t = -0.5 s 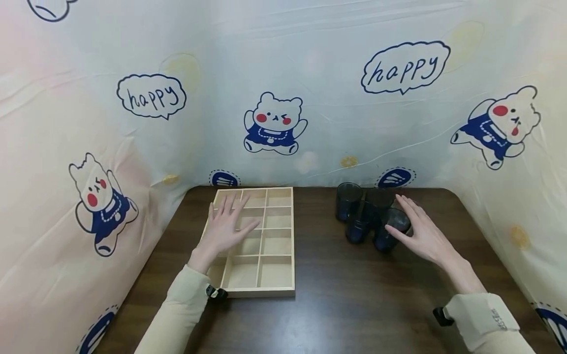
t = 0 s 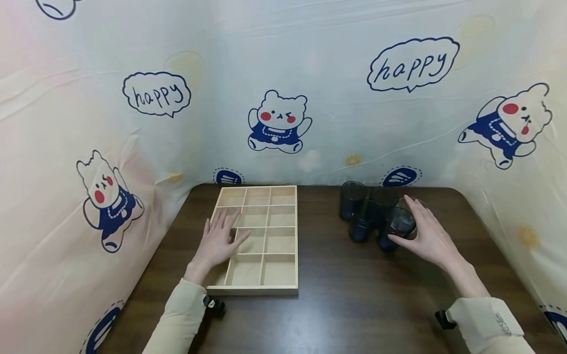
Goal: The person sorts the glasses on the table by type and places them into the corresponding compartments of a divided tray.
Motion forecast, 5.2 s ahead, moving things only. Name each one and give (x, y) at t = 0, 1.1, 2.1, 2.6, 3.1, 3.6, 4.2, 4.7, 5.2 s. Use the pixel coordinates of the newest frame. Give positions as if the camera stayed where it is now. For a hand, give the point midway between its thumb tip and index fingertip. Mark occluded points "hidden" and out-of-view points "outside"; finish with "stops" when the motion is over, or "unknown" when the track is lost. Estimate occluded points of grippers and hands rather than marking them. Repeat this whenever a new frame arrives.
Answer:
dark smoky glass tumbler: (396, 228) (395, 227) (400, 222) (394, 224) (389, 219) (363, 211) (337, 210) (320, 209) (310, 199)
right hand: (389, 216) (389, 223) (396, 214) (386, 215) (384, 209) (358, 198) (331, 198) (315, 195) (304, 187)

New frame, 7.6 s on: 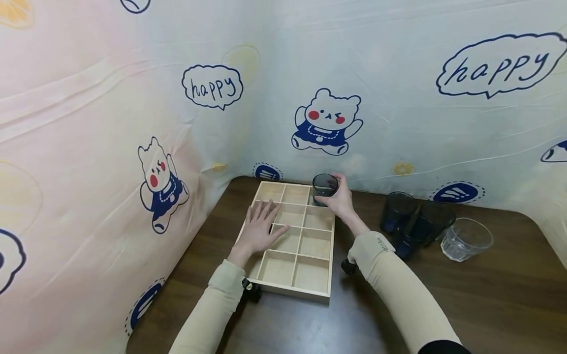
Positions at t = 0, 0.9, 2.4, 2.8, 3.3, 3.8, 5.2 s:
right hand: (316, 186) (334, 193) (385, 232) (408, 234) (416, 246) (414, 246) (396, 237)

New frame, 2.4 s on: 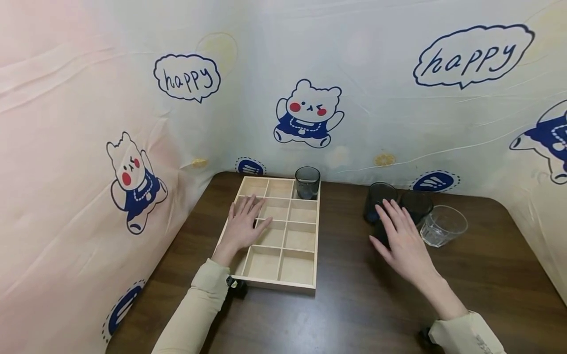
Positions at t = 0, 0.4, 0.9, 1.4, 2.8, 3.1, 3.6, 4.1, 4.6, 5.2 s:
dark smoky glass tumbler: (391, 225) (391, 225) (391, 225) (391, 225) (388, 227) (386, 227) (386, 231) (377, 236) (369, 230) (362, 226)
right hand: (367, 223) (389, 224) (397, 236) (395, 235) (378, 228) (375, 225) (375, 226) (369, 227) (359, 226) (352, 222)

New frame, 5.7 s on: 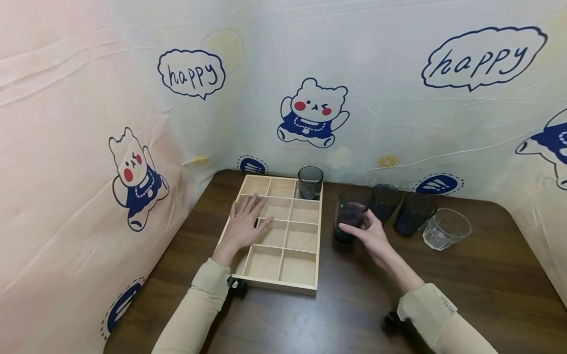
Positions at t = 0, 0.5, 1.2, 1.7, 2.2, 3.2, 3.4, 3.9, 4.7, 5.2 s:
dark smoky glass tumbler: (348, 218) (338, 208) (325, 204) (316, 199) (312, 200) (308, 204) stops
right hand: (338, 214) (325, 205) (312, 202) (304, 198) (300, 201) (298, 205) (298, 205) (304, 208) (323, 214) (350, 202)

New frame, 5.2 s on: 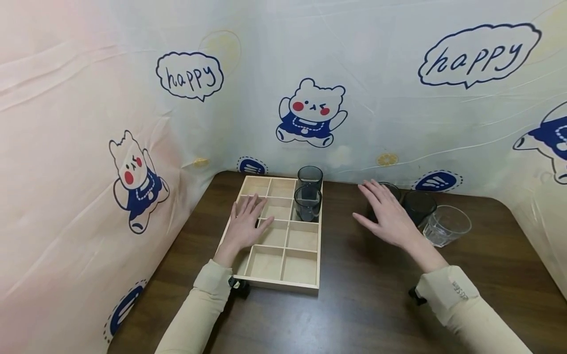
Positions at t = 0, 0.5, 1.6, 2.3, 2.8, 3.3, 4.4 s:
dark smoky glass tumbler: (381, 202) (381, 202) (372, 206) (371, 208) (372, 207) (367, 214) (355, 220)
right hand: (350, 200) (364, 190) (361, 199) (363, 199) (360, 203) (355, 210) (344, 216)

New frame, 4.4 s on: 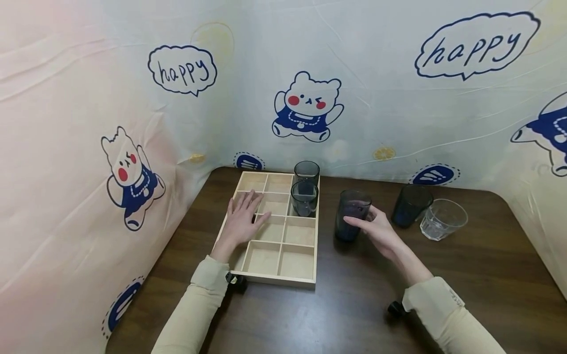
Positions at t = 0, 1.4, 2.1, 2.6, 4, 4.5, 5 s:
dark smoky glass tumbler: (351, 215) (314, 217) (306, 221) (303, 224) stops
right hand: (340, 211) (301, 214) (293, 220) (290, 225) (290, 224) (290, 224) (295, 225)

